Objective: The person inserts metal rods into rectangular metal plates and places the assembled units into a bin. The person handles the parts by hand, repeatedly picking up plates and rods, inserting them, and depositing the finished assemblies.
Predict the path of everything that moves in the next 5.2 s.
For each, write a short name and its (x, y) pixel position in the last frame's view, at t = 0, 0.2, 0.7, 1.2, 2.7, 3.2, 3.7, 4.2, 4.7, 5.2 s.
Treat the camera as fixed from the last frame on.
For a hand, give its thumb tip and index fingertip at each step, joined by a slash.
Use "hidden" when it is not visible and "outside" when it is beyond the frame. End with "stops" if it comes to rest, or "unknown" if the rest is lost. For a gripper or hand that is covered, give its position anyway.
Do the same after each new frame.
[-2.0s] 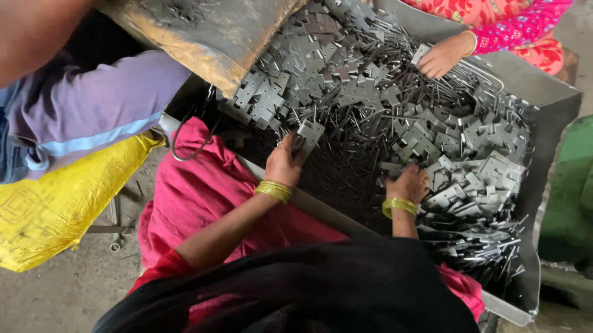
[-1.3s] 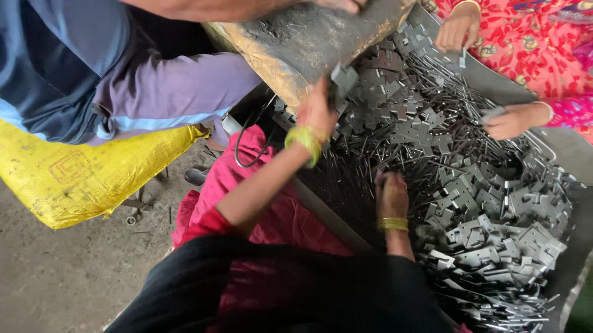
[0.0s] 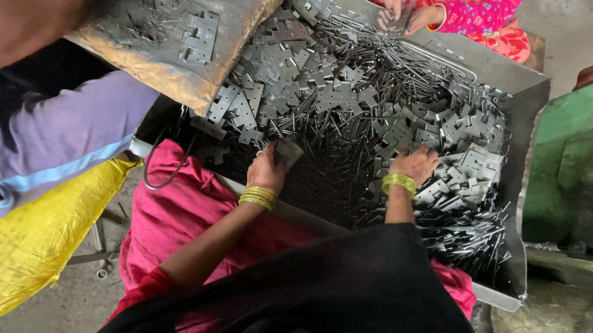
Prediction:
steel hinge plate with rod: (288, 153) (290, 152) (262, 83) hidden (146, 17) hidden hidden hidden hidden hidden
steel hinge plate with rod: hidden hidden (317, 170) (302, 181) (320, 156) (333, 163) (308, 160) (267, 146) (245, 89) (175, 27)
left hand: (286, 157)/(278, 141) (288, 159)/(279, 143) (259, 93)/(246, 80) unknown
right hand: (398, 148)/(411, 147) (400, 150)/(415, 139) (330, 173)/(322, 165) (312, 188)/(318, 176) (315, 147)/(316, 144) (344, 157)/(330, 158) (411, 185)/(418, 158) (352, 158)/(360, 155) (341, 178)/(350, 159) (337, 173)/(343, 159)

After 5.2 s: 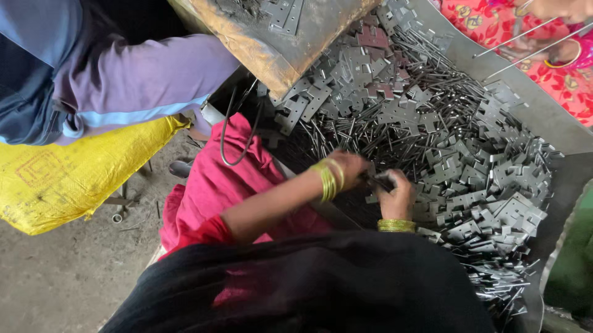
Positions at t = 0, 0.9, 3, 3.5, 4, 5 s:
steel hinge plate with rod: (380, 180) (413, 154) (428, 190) (375, 145) (391, 183) (307, 46)
left hand: (361, 174)/(365, 156) (324, 132)/(320, 130) (348, 151)/(344, 146) (336, 165)/(341, 153) (364, 150)/(363, 145) (291, 13)/outside
right hand: (373, 185)/(382, 173) (400, 150)/(399, 151) (421, 191)/(427, 179) (381, 140)/(387, 142) (392, 178)/(391, 173) (396, 191)/(403, 175)

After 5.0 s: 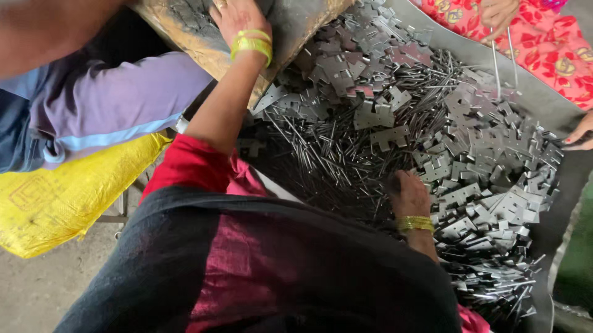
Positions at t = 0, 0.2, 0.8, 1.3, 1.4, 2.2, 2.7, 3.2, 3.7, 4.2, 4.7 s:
steel hinge plate with rod: (281, 54) (251, 14) hidden hidden hidden hidden hidden hidden hidden hidden hidden
steel hinge plate with rod: (394, 182) (360, 174) (366, 139) (440, 196) (404, 195) (359, 170) (259, 0) (244, 9) hidden hidden hidden
steel hinge plate with rod: hidden hidden hidden hidden hidden hidden hidden (447, 202) (379, 160) (376, 159) (365, 190)
left hand: (266, 23)/outside (342, 173)/(354, 156) (325, 131)/(333, 118) (354, 134)/(356, 127) (350, 127)/(347, 124) (356, 181)/(352, 165) (256, 14)/outside (405, 182)/(408, 178) (315, 144)/(314, 133) (305, 157)/(303, 145) (368, 173)/(381, 165)
right hand: (390, 192)/(395, 175) (353, 175)/(362, 169) (360, 143)/(372, 148) (436, 184)/(434, 183) (410, 183)/(405, 180) (373, 173)/(365, 174) (416, 191)/(441, 187) (427, 196)/(439, 188) (377, 162)/(384, 159) (372, 166)/(375, 162) (392, 169)/(370, 161)

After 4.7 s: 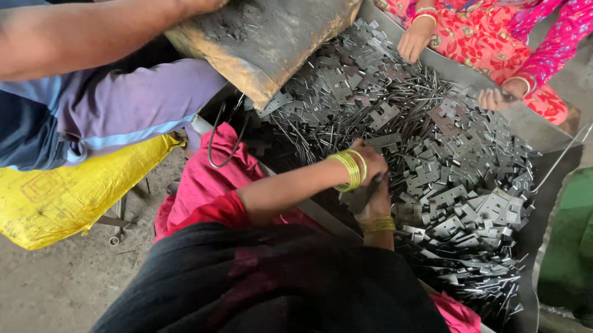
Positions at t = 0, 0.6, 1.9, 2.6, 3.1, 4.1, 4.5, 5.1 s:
steel hinge plate with rod: (361, 194) (294, 33) (255, 28) (255, 28) (255, 28) (255, 28) (255, 28) hidden
steel hinge plate with rod: hidden hidden (405, 219) outside outside outside outside (508, 329)
left hand: (364, 178)/(376, 171) (288, 43)/(286, 37) (386, 241)/(410, 193) (388, 200)/(404, 194) (507, 261)/(521, 251) (353, 168)/(364, 158) (431, 212)/(433, 205) (411, 202)/(425, 182)
right hand: (386, 176)/(365, 169) (343, 176)/(342, 171) (428, 223)/(409, 202) outside outside outside outside (502, 320)/outside

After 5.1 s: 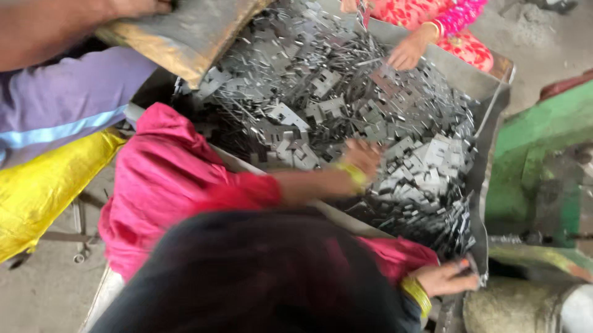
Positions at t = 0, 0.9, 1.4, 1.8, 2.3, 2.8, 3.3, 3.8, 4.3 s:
U-shaped bent metal rod: hidden (273, 77) (268, 79) (276, 90) (222, 127) (232, 147) (480, 297) (468, 297) (454, 267)
left hand: (369, 166)/(378, 145) (260, 141)/(251, 128) (265, 150)/(263, 137) (322, 239)/(334, 226) (300, 250)/(329, 253) (216, 115)/(220, 105) outside outside (297, 277)/(311, 285)
right hand: (462, 259)/(478, 270) (306, 107)/(305, 81) (295, 107)/(303, 93) (310, 129)/(317, 108) (279, 158)/(278, 127) (250, 184)/(262, 155) (456, 300)/(449, 297) (456, 268)/(448, 275) (375, 203)/(383, 203)

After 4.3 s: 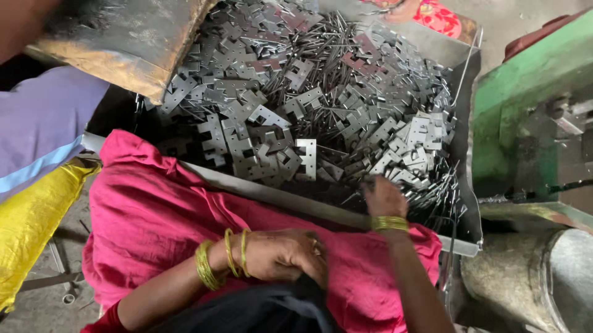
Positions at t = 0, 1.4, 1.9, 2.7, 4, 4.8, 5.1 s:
steel hinge plate with rod: (369, 185) (325, 161) (306, 151) (276, 136) (143, 16) (123, 19) (123, 19)
steel hinge plate with rod: hidden hidden hidden hidden (345, 156) (317, 125) (391, 143)
left hand: (302, 287)/(318, 293) (324, 201)/(332, 192) (274, 189)/(272, 187) (259, 145)/(260, 138) (141, 24)/(120, 5) (234, 139)/(237, 130) (274, 128)/(271, 125)
right hand: (365, 187)/(372, 185) (349, 167)/(337, 159) (341, 141)/(350, 145) (296, 133)/(282, 138) (374, 147)/(363, 137) (318, 127)/(323, 129) (382, 133)/(393, 134)

